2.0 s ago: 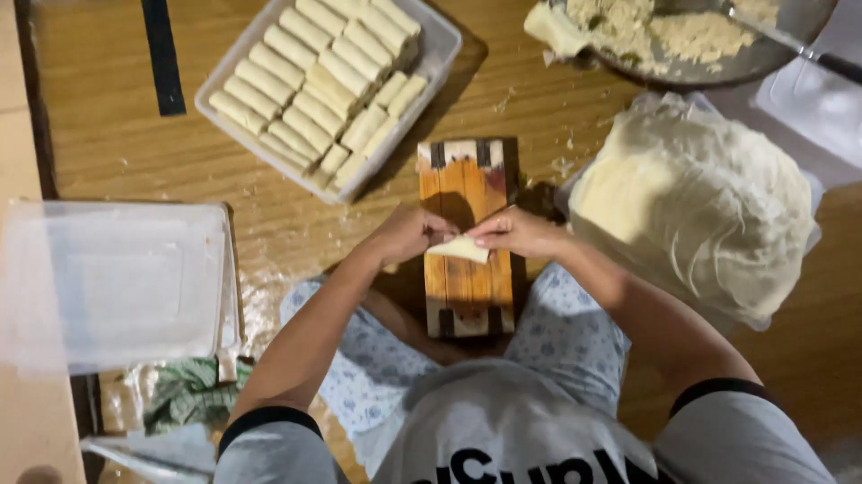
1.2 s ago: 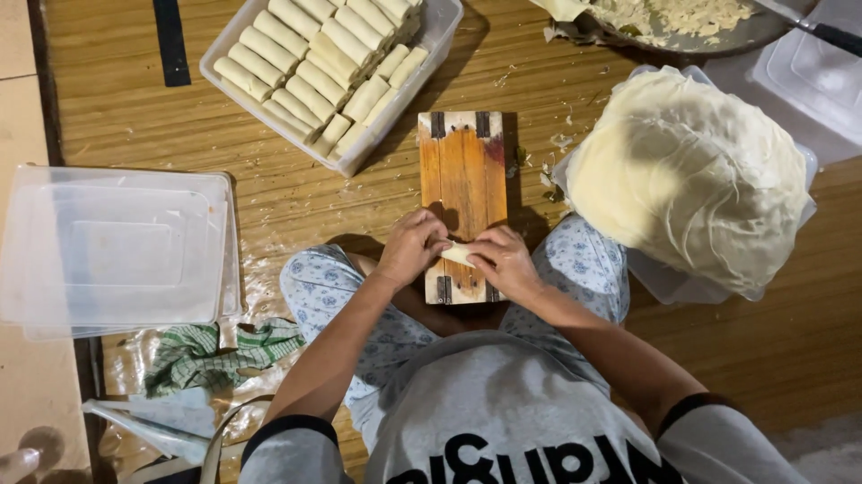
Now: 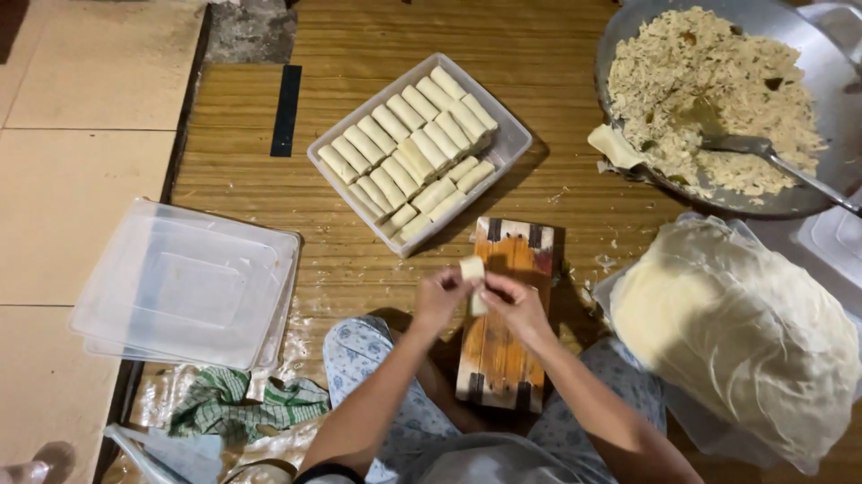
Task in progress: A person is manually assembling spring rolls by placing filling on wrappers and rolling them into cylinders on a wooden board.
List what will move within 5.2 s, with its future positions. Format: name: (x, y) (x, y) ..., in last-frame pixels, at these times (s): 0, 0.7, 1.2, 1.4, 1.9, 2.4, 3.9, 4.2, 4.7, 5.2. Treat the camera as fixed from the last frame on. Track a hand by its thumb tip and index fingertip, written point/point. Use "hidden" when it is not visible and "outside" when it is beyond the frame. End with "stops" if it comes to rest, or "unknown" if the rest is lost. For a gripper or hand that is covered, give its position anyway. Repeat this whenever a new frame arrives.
pale spring roll: (473, 273) (401, 171) stops
spring roll wrapper: hidden hidden hidden hidden (732, 317) (726, 314) (597, 350) (551, 355) (546, 374) (508, 351)
left hand: (480, 282)/(468, 281) (399, 163)/(396, 177) (409, 200)/(395, 182) (456, 188)/(422, 152) (743, 382)/(733, 363) (652, 396)/(661, 380) (634, 312)/(630, 315) (550, 320)/(556, 329) (502, 368)/(502, 302) (515, 368)/(516, 357)
right hand: (478, 299)/(483, 280) (531, 331)/(531, 313) (545, 352)/(542, 337) (611, 368)/(611, 357) outside/(861, 315) (856, 301)/(847, 307) (661, 324)/(656, 312) (583, 375)/(570, 352) (567, 300)/(528, 349) (526, 388)/(531, 341)

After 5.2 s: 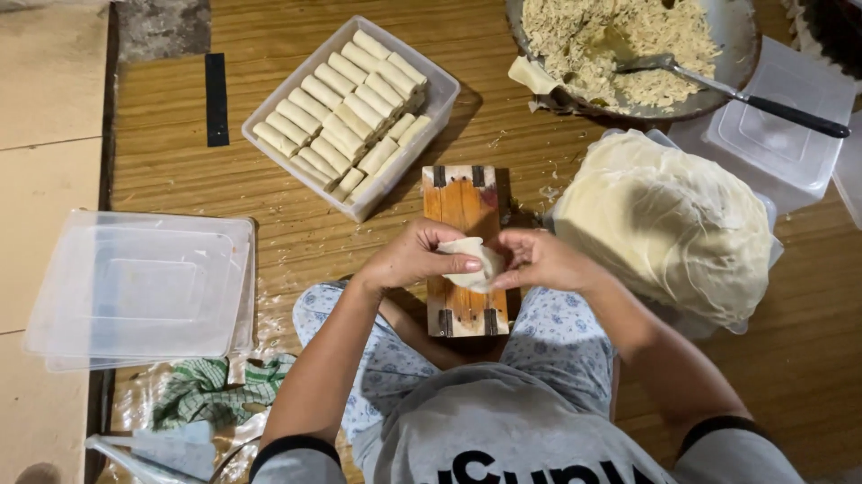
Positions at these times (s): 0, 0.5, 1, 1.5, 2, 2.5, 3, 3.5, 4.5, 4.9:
spring roll wrapper: (470, 262) (471, 245) (471, 264) (454, 219) (457, 239) (465, 249) (461, 215) stops
portion of shredded filling: hidden hidden hidden hidden hidden hidden hidden (621, 92) (617, 69) (484, 185)
left hand: (476, 269)/(475, 260) (442, 257)/(435, 248) (436, 254)/(447, 254) (419, 244)/(433, 233) (447, 288)/(434, 254) (441, 222)/(437, 214) (459, 198)/(450, 199) (448, 196)/(444, 188) (426, 214)/(424, 204) (416, 236)/(412, 228)
right hand: (492, 294)/(491, 254) (516, 241)/(513, 230) (516, 254)/(498, 243) (489, 247)/(475, 237) (485, 285)/(479, 259) (509, 245)/(499, 230) (626, 88)/(629, 97) (631, 98)/(615, 98) (614, 75)/(614, 67) (485, 199)/(477, 180)

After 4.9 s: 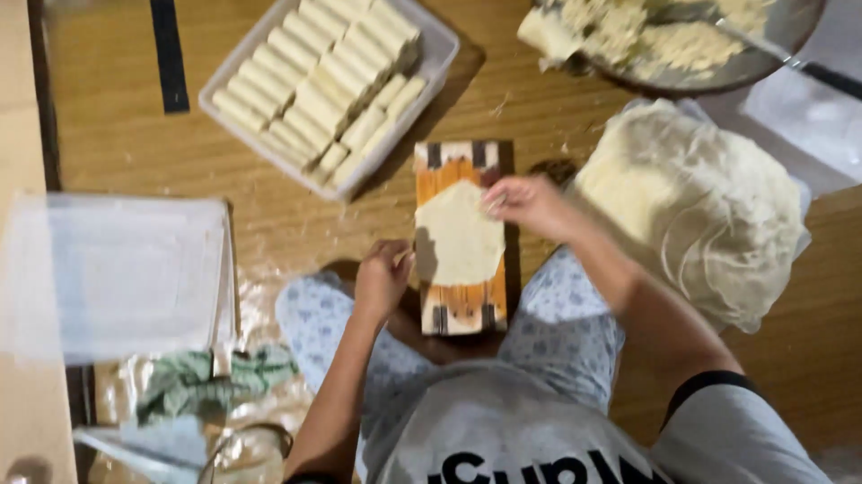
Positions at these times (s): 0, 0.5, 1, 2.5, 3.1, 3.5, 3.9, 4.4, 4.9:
portion of shredded filling: (494, 203) (449, 263) (456, 266) (456, 263) (455, 260) (456, 266) stops
left hand: (412, 259)/(407, 247) (441, 259)/(439, 255) (471, 216)/(472, 211) (442, 274)/(437, 256) (442, 273)/(445, 258) (451, 272)/(448, 259) (451, 270)/(447, 264) (428, 271)/(426, 265) (451, 288)/(450, 247)
right hand: (495, 220)/(485, 197) (461, 261)/(454, 257) (463, 262)/(461, 251) (536, 193)/(540, 193) (466, 262)/(457, 248) (464, 263)/(460, 258) (484, 232)/(479, 228) (494, 252)/(490, 252) (470, 276)/(467, 260)

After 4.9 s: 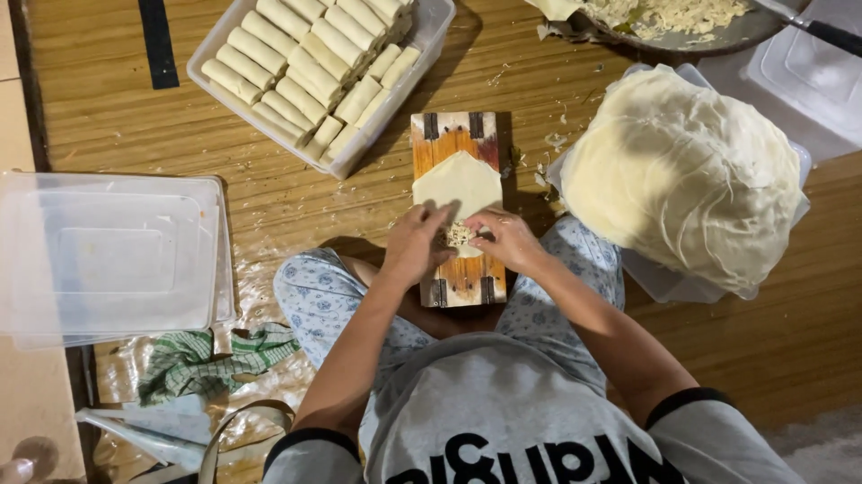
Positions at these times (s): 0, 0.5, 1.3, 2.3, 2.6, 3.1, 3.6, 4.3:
spring roll wrapper: (458, 198) (466, 200) (471, 191) (469, 185) (473, 185) (473, 185) (452, 187) (442, 183)
left hand: (452, 255)/(451, 213) (449, 237)/(447, 239) (445, 229)/(447, 223) (483, 252)/(477, 215) (487, 255)/(477, 219) (476, 232)/(484, 216) (466, 239)/(471, 214) (432, 226)/(424, 229)
right hand: (471, 243)/(468, 226) (484, 238)/(482, 222) (479, 225)/(476, 223) (480, 215)/(480, 204) (479, 215)/(484, 210) (493, 266)/(504, 241) (472, 276)/(493, 239) (439, 226)/(441, 225)

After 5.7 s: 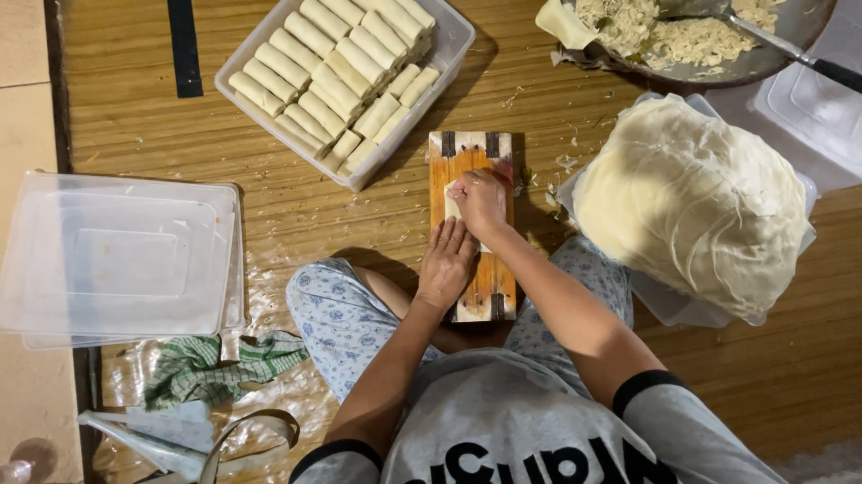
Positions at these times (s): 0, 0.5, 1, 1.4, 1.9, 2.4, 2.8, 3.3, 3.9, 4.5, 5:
spring roll wrapper: (457, 208) (472, 206) (476, 203) (476, 198) (478, 196) (478, 176) (481, 165) (469, 227) (465, 224) (464, 250) (467, 248)
left hand: (476, 248)/(473, 227) (477, 253)/(463, 225) (469, 231)/(464, 228) (473, 231)/(467, 216) (463, 194)/(465, 175) (467, 172)/(459, 169) (468, 181)/(466, 154) (460, 222)/(455, 219) (456, 226)/(455, 216) (454, 242)/(449, 244) (451, 260)/(454, 241)
right hand: (451, 195)/(458, 192) (482, 248)/(486, 230) (492, 233)/(490, 229) (481, 239)/(485, 215) (490, 195)/(492, 188) (496, 180)/(501, 174) (488, 188)/(493, 158) (486, 228)/(493, 219) (472, 236)/(472, 223) (477, 251)/(477, 243) (470, 262)/(472, 241)

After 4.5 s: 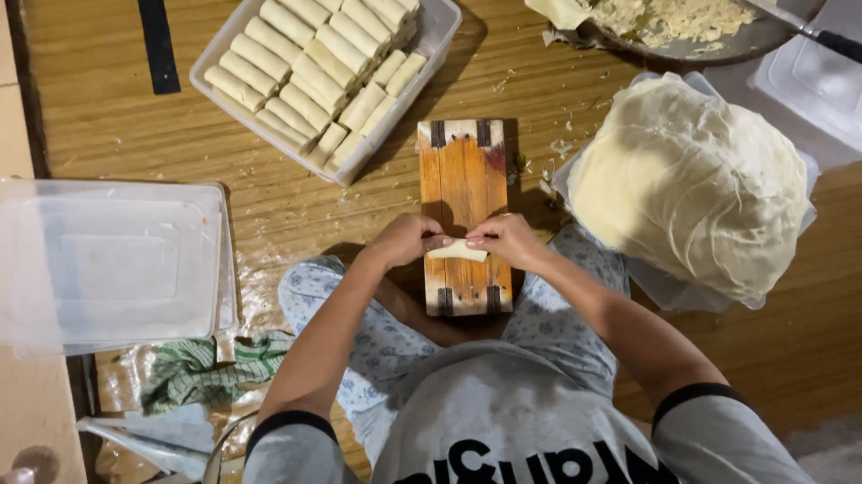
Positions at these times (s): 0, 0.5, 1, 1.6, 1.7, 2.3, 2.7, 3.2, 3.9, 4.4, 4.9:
spring roll wrapper: (458, 250) (461, 247) (453, 223) (311, 99) (316, 98) (340, 86) stops
spring roll wrapper: hidden hidden hidden hidden hidden hidden (744, 163) (706, 171) (722, 166) (730, 162) (719, 167)
left hand: (446, 244)/(442, 245) (446, 261)/(448, 241) (455, 220)/(446, 229) (298, 81)/(297, 90) (301, 80)/(305, 94) (324, 67)/(303, 61) (673, 140)/(700, 111) (692, 325)/(707, 318) (674, 322)/(701, 314) (722, 129)/(737, 92) (700, 138)/(730, 118)
right hand: (471, 251)/(471, 243) (464, 262)/(466, 240) (463, 251)/(465, 220) (479, 234)/(479, 206) (490, 234)/(492, 208) (531, 254)/(528, 242) (811, 189)/(814, 185) (837, 157)/(839, 169) (837, 132)/(861, 136) (751, 113)/(753, 108) (746, 147)/(737, 139)

